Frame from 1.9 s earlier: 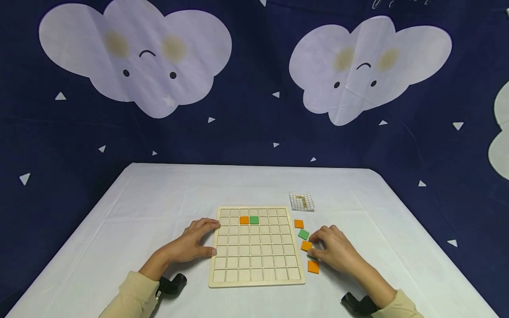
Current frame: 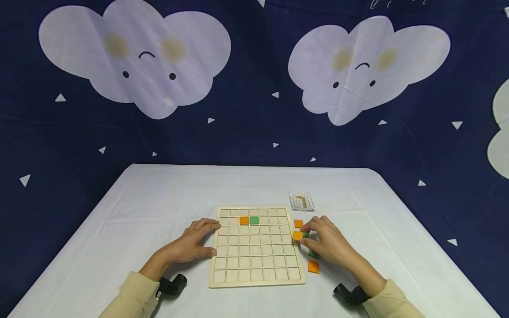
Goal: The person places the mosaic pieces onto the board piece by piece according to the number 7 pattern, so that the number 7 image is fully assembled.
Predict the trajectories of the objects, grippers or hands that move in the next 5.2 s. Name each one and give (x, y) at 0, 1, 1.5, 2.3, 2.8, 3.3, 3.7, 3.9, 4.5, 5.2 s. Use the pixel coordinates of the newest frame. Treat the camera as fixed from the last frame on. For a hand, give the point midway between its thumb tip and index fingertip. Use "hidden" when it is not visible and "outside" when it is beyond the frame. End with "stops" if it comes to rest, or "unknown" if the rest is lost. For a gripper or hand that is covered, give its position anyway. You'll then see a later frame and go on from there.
orange square tile: (297, 236) (281, 224) (274, 220) (266, 217) (265, 216) (265, 219) stops
right hand: (302, 238) (286, 225) (278, 221) (269, 218) (268, 216) (267, 219) (267, 220) (267, 220) (267, 221) (269, 217)

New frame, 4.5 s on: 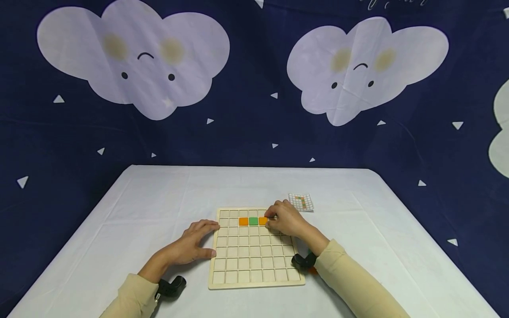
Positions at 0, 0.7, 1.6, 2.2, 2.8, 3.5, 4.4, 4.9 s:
right hand: (266, 222) (269, 218) (289, 216) (302, 225) (307, 232) (306, 237) stops

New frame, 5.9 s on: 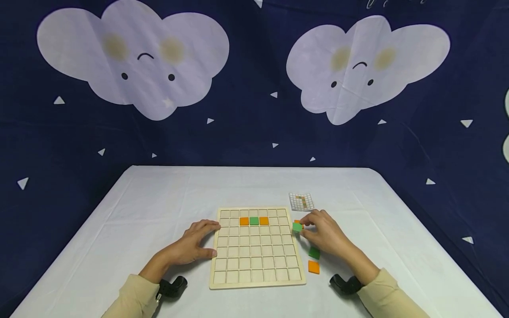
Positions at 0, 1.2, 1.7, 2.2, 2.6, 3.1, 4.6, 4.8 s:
green square tile: (297, 227) (274, 224) (270, 223) (267, 223) (267, 225) (265, 228) stops
right hand: (301, 230) (279, 226) (274, 225) (271, 224) stops

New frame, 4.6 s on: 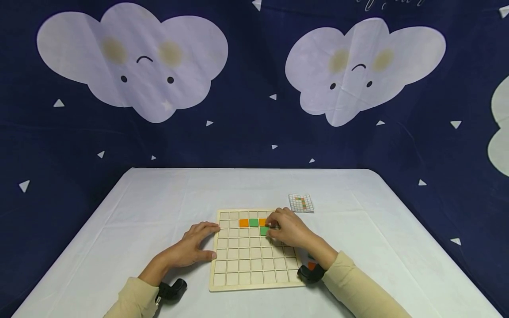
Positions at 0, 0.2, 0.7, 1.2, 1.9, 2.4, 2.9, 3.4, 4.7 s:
right hand: (267, 230) (269, 228) (275, 225) (284, 228) (295, 231) (299, 232) (303, 231) (303, 227) (303, 227)

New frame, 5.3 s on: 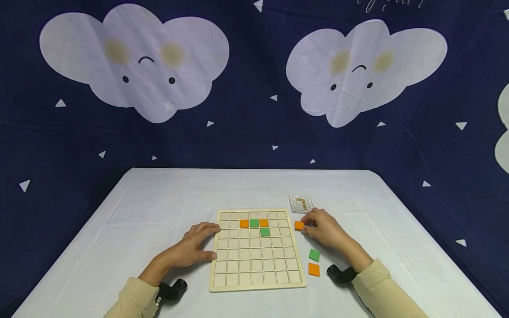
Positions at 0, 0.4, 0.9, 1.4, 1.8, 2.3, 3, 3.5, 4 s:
orange square tile: (299, 225) (297, 225) (290, 226) (282, 230) (276, 235) (271, 238) (268, 240) stops
right hand: (303, 227) (301, 226) (295, 228) (286, 231) (280, 236) (276, 239) (271, 241) stops

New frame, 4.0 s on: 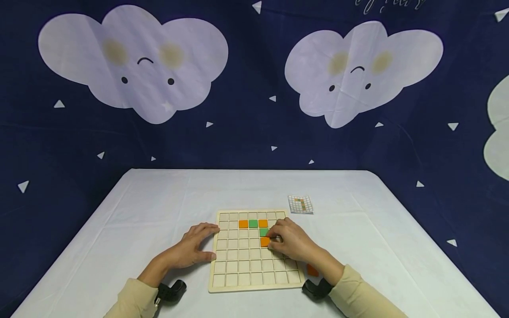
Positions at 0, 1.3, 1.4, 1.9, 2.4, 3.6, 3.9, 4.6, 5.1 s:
right hand: (268, 244) (268, 243) (269, 242) (275, 237) (284, 235) (301, 238) (305, 240) (314, 248) (318, 256)

